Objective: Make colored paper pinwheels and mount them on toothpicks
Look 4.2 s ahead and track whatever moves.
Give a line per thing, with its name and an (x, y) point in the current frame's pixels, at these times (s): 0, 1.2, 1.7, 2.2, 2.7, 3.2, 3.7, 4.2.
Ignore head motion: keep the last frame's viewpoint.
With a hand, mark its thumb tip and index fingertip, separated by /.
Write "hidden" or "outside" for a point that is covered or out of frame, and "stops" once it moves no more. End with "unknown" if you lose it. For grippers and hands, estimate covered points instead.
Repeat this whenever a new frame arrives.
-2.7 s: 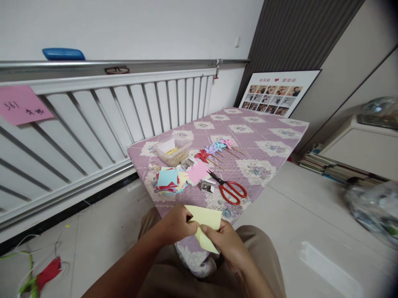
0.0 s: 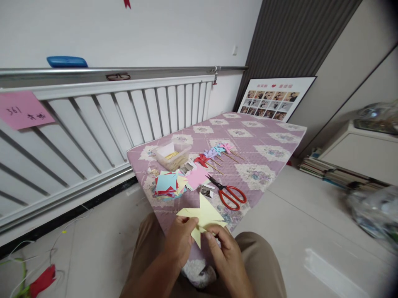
yellow paper pinwheel: (201, 219) (204, 221) (196, 216) (196, 226) (197, 236) (198, 238) (201, 236) (201, 236)
right hand: (207, 232)/(204, 236) (208, 226)/(209, 239) (218, 230)/(217, 228) (218, 242)/(210, 235) (215, 247)/(209, 246) (212, 249)/(210, 254) (207, 236)/(209, 247) (206, 235)/(210, 244)

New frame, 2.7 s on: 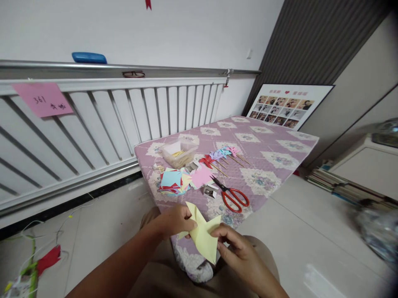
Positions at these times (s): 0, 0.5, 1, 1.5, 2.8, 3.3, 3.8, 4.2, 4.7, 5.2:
yellow paper pinwheel: (200, 229) (201, 231) (204, 231) (204, 231) (203, 228) (202, 228) (199, 224) (198, 220) (193, 205) (193, 205)
left hand: (194, 227)/(198, 232) (194, 230)/(197, 235) (198, 230)/(201, 233) (198, 230)/(200, 234) (199, 228)/(199, 232) (199, 229)/(202, 230) (197, 228)/(201, 226) (197, 221)/(199, 221) (192, 205)/(191, 206) (190, 203)/(191, 205)
right hand: (217, 241)/(211, 240) (214, 243)/(212, 247) (209, 231)/(211, 241) (208, 230)/(212, 239) (209, 228)/(216, 201) (205, 227)/(208, 200) (202, 223)/(204, 198) (201, 218)/(205, 196) (213, 191)/(213, 195) (208, 192)/(209, 189)

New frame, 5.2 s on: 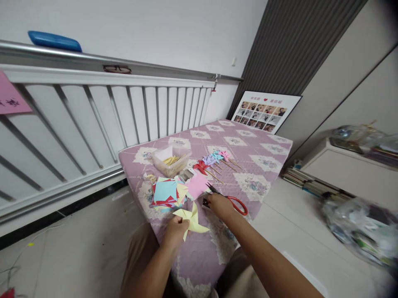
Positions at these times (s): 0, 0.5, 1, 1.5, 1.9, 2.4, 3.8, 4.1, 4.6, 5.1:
yellow paper pinwheel: (192, 222) (191, 222) (191, 221) (191, 223) (198, 235) (206, 242) (210, 244) (212, 246) (213, 248) (214, 250)
small metal thumbtack: hidden hidden hidden (215, 235) (221, 244) hidden hidden hidden hidden hidden
left hand: (189, 220)/(190, 221) (188, 221)/(189, 222) (188, 221)/(190, 221) (189, 223)/(189, 224) (196, 235)/(196, 237) (202, 245)/(205, 245) (207, 246)/(209, 252) (209, 250)/(212, 254) (208, 253)/(213, 251) (206, 253)/(213, 250)
right hand: (207, 204)/(207, 200) (206, 203)/(206, 199) (209, 202)/(212, 206) (219, 229)/(222, 238) (221, 240)/(223, 248) (214, 250)/(215, 256) (220, 252)/(216, 257) (220, 254)/(217, 262) (219, 257)/(221, 264) (217, 256)/(214, 237)

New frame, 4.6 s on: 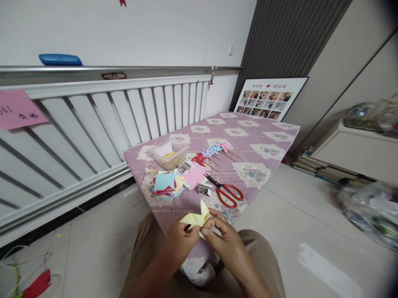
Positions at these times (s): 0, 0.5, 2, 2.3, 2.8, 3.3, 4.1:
right hand: (203, 228)/(205, 233) (201, 227)/(201, 213) (202, 229)/(198, 225) (203, 231)/(198, 227) (202, 229)/(198, 224) (202, 229)/(197, 224) (199, 225)/(195, 221)

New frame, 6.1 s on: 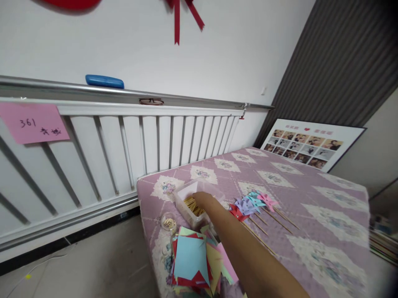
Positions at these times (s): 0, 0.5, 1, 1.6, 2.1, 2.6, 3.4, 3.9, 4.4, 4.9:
wooden toothpick stick: hidden hidden (249, 253) outside outside outside hidden hidden hidden hidden
right hand: (189, 194)/(190, 191) (193, 191)/(194, 186) (255, 270)/(244, 268) outside outside outside unknown

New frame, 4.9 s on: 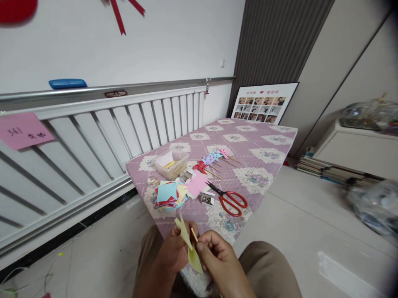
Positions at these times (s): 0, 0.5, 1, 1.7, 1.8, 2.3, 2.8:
yellow paper pinwheel: (189, 245) (188, 245) (187, 244) (187, 244) (186, 244) (189, 245) (196, 236)
wooden toothpick stick: (198, 242) (193, 239) (191, 239) (190, 238) (190, 238) hidden hidden
left hand: (189, 236)/(187, 240) (188, 237)/(191, 238) (188, 237)/(189, 239) (188, 236)/(184, 240) (188, 235)/(185, 239) (188, 233)/(186, 238) (193, 232)/(192, 230)

